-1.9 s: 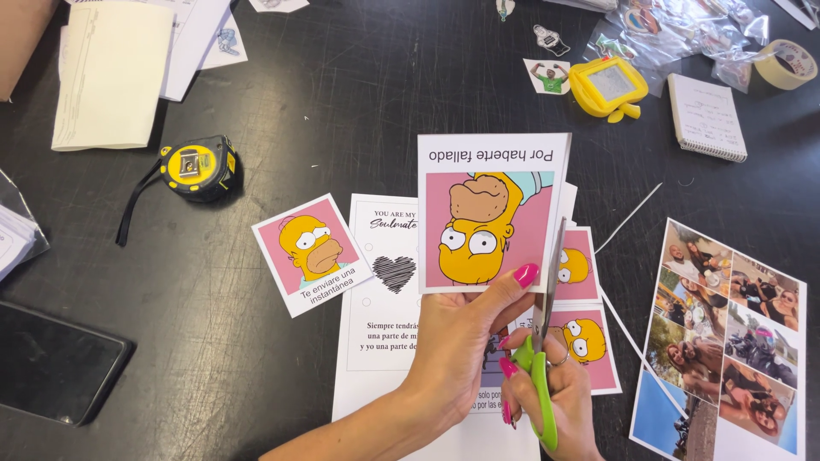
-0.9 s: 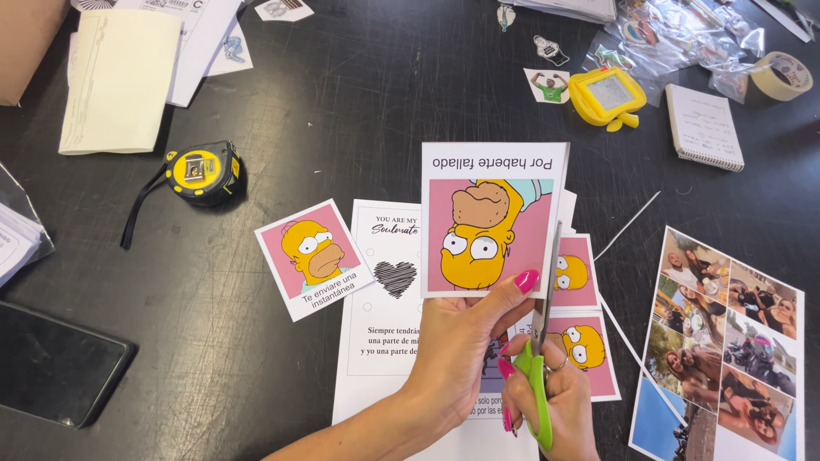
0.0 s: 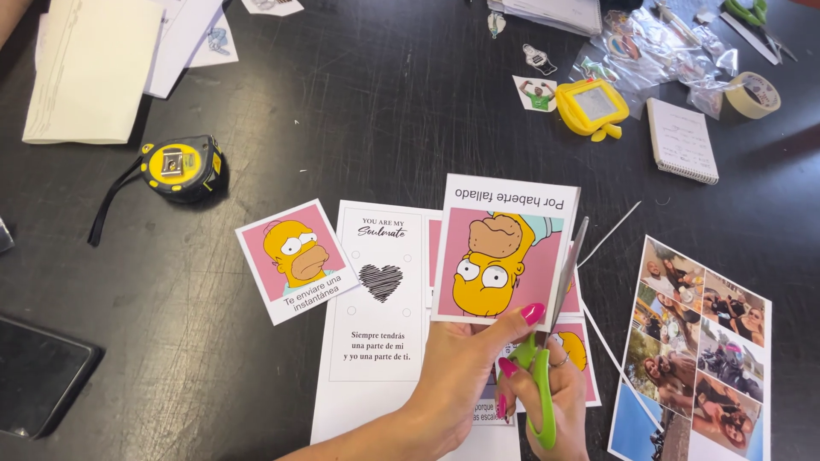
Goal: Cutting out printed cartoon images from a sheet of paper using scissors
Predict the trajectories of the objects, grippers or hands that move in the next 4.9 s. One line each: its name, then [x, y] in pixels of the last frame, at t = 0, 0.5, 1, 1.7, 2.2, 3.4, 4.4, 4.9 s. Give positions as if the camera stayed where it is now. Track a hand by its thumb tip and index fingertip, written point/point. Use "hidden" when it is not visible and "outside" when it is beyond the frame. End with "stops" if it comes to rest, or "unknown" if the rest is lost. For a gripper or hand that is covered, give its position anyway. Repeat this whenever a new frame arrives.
green-handled scissors: [542, 339] [541, 337] [540, 335] [540, 335] [548, 337] [544, 339] [542, 340] [607, 317]
Homer card captioned 'Por haberte fallado': [502, 251] [503, 251] [502, 251] [500, 253] [505, 260] [502, 264] [499, 266] [490, 234]
left hand: [536, 312]/[528, 299] [536, 308]/[531, 302] [536, 310]/[531, 291] [538, 313]/[528, 300] [542, 322]/[537, 297] [542, 319]/[532, 292] [541, 320]/[539, 315] [525, 321]/[520, 294]
right hand: [504, 368]/[507, 347] [507, 370]/[506, 341] [507, 364]/[503, 343] [507, 367]/[505, 346] [509, 355]/[512, 340] [511, 360]/[508, 346] [512, 358]/[506, 342] [571, 341]/[569, 322]

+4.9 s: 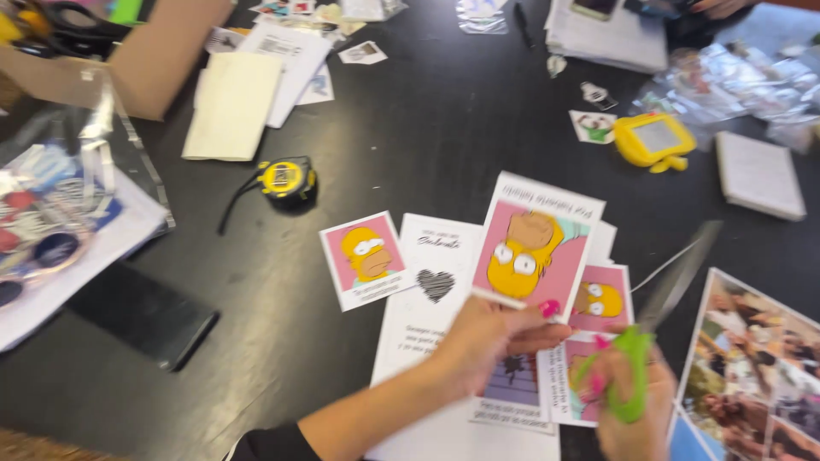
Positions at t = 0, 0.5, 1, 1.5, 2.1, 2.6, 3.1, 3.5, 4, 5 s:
green-handled scissors: [644, 328] [719, 339] [807, 358] [783, 371] [671, 343] [537, 358] [531, 360] stops
Homer card captioned 'Por haberte fallado': [536, 247] [329, 266] stops
two-panel Homer printout: [593, 334] [593, 334] [625, 357] [693, 202] [571, 287] [412, 185] [438, 205] [445, 209] stops
left hand: [557, 313]/[556, 294] [302, 234]/[302, 200] [603, 279]/[581, 256] [552, 221]/[528, 232] [511, 354]/[512, 308] [412, 261]/[378, 213] [425, 284]/[403, 233] [431, 284]/[412, 236] stops
right hand: [607, 347]/[607, 330] [669, 355]/[668, 331] [744, 348]/[762, 337] [718, 362]/[730, 343] [600, 353]/[638, 326] [507, 399]/[502, 363] [506, 397]/[500, 358] [503, 398]/[501, 365] stops

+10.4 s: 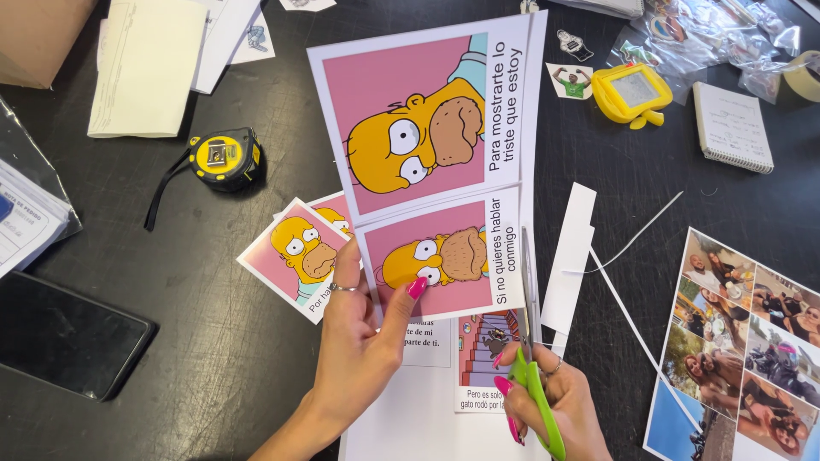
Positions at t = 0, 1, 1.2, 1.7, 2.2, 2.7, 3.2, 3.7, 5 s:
green-handled scissors: [528, 350] [542, 347] [550, 349] [554, 349] [555, 349] [555, 349] [554, 350] [553, 354] [586, 344]
two-panel Homer printout: [434, 196] [468, 220] [480, 232] [484, 234] [483, 234] [482, 233] [482, 235] [484, 236] [514, 265]
left hand: [416, 286]/[392, 221] [444, 303]/[424, 242] [455, 312]/[435, 254] [455, 315]/[438, 258] [458, 316]/[442, 255] [457, 313]/[440, 256] [456, 315]/[441, 258] [457, 314]/[440, 258] [488, 337]/[474, 281]
right hand: [500, 387]/[500, 368] [506, 382]/[505, 354] [515, 373]/[515, 334] [521, 372]/[518, 333] [523, 374]/[517, 332] [521, 370]/[516, 340] [518, 368]/[517, 335] [515, 366]/[514, 332] [546, 360]/[541, 311]

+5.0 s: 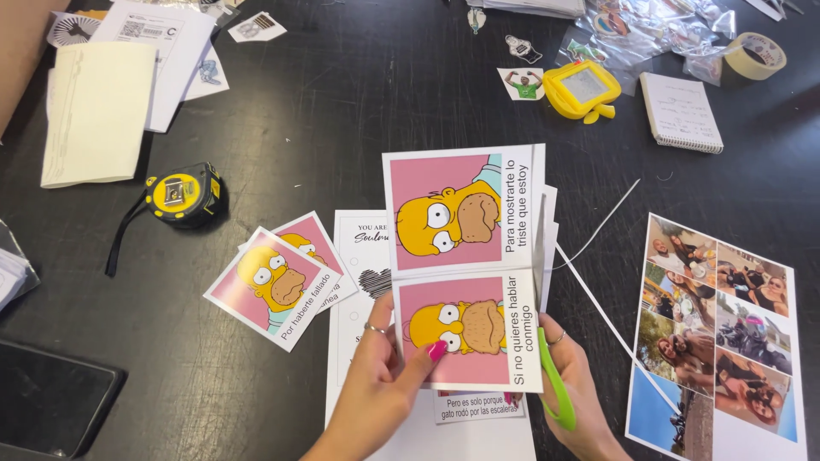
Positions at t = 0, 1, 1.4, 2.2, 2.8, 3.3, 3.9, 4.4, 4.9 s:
green-handled scissors: [547, 341] [549, 345] [549, 344] [548, 352] [549, 361] [567, 363] stops
two-panel Homer printout: [464, 271] [470, 275] [469, 276] [469, 278] [469, 279] [494, 297] stops
left hand: [444, 346]/[428, 291] [445, 347]/[434, 297] [445, 349]/[434, 299] [444, 351]/[435, 302] [445, 352]/[431, 296] [463, 366]/[452, 307] stops

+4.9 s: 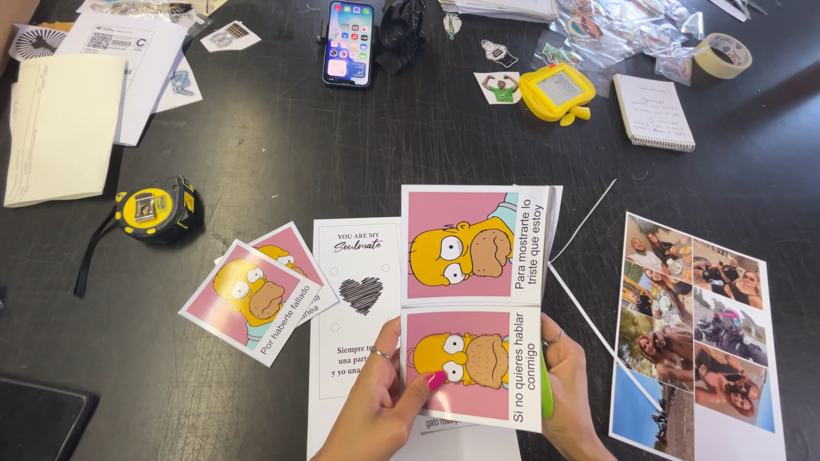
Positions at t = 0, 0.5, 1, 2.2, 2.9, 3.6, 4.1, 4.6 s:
green-handled scissors: [546, 369] [545, 370] [545, 366] [558, 305] [614, 285] [468, 357] [482, 355] [482, 352]
two-panel Homer printout: [471, 305] [473, 305] [471, 305] [399, 255] [460, 294] [432, 237] [470, 235] [473, 235]
left hand: [442, 374]/[431, 312] [443, 377]/[433, 315] [443, 375]/[431, 314] [405, 341]/[374, 291] [412, 345]/[415, 320] [401, 306]/[406, 283] [433, 302]/[440, 292] [434, 304]/[445, 312]
right hand: [488, 362]/[496, 313] [488, 366]/[497, 314] [485, 364]/[498, 313] [540, 334]/[518, 308] [570, 308]/[578, 280] [439, 407]/[443, 355] [452, 395]/[453, 363] [452, 393]/[455, 362]

